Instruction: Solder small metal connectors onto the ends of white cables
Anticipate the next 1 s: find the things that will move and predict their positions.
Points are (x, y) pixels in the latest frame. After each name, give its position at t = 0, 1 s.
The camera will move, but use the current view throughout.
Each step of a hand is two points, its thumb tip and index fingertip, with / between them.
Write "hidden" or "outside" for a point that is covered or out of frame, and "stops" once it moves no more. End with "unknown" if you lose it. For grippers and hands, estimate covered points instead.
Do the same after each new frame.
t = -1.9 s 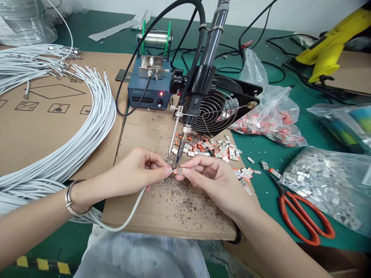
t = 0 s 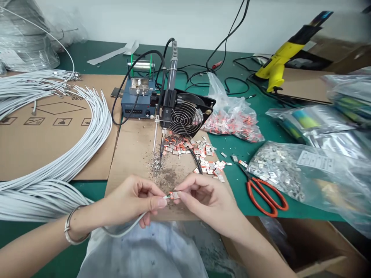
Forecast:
white cable: (134, 224) (169, 248)
small metal connector with orange insert: (174, 196) (184, 254)
left hand: (172, 200)/(167, 207) (174, 244)/(171, 261)
right hand: (174, 194)/(177, 194) (187, 254)/(189, 248)

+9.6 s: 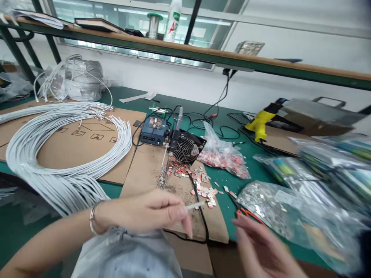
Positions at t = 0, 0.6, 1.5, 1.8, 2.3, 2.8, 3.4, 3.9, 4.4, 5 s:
white cable: (191, 206) (165, 239) (157, 236) (152, 242) (153, 242) (157, 245) (157, 237) (148, 232) (149, 227) (139, 224)
left hand: (185, 206)/(186, 232) (171, 245)/(162, 251) (161, 239)/(153, 251) (154, 239)/(149, 262) (154, 240)/(148, 264) (157, 248)/(152, 262) (161, 239)/(149, 249) (149, 232)/(142, 243) (150, 227)/(144, 236) (154, 210)/(153, 211)

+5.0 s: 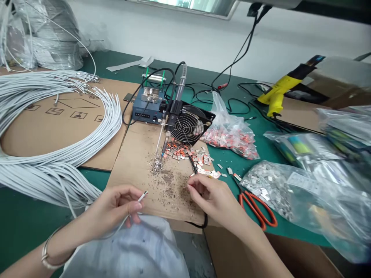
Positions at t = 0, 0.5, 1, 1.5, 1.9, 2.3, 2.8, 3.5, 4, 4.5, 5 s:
white cable: (125, 220) (122, 192) (126, 184) (127, 182) (128, 181) (129, 180) (129, 180) (125, 181) stops
small metal connector with orange insert: (192, 177) (170, 175) (163, 161) stops
left hand: (144, 203)/(143, 203) (155, 171)/(153, 175) (158, 164)/(160, 166) (158, 161)/(158, 165) (159, 162)/(159, 164) (159, 162)/(158, 164) (159, 162)/(158, 164) stops
right hand: (189, 187)/(188, 191) (167, 177)/(169, 176) (161, 161)/(162, 161) (162, 161)/(163, 160) (164, 160)/(164, 159) (165, 161)/(163, 158) (164, 161)/(163, 160) (163, 162)/(163, 160) (163, 161)/(163, 159) stops

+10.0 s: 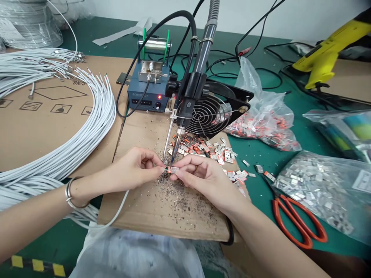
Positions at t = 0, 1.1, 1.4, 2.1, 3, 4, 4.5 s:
white cable: (123, 204) (123, 205) (124, 205) (125, 203) (126, 203) (125, 203) (177, 216)
small metal connector with orange insert: (174, 170) (175, 171) (175, 171) (173, 170) (176, 169) (173, 170) (192, 212)
left hand: (167, 171)/(163, 174) (168, 171)/(165, 175) (167, 171)/(164, 175) (166, 170)/(160, 175) (167, 170)/(162, 175) (167, 172)/(160, 177) (184, 226)/(175, 228)
right hand: (173, 170)/(174, 169) (174, 173)/(175, 171) (174, 174)/(175, 171) (172, 170)/(173, 169) (175, 170)/(175, 169) (174, 173)/(174, 169) (193, 214)/(192, 212)

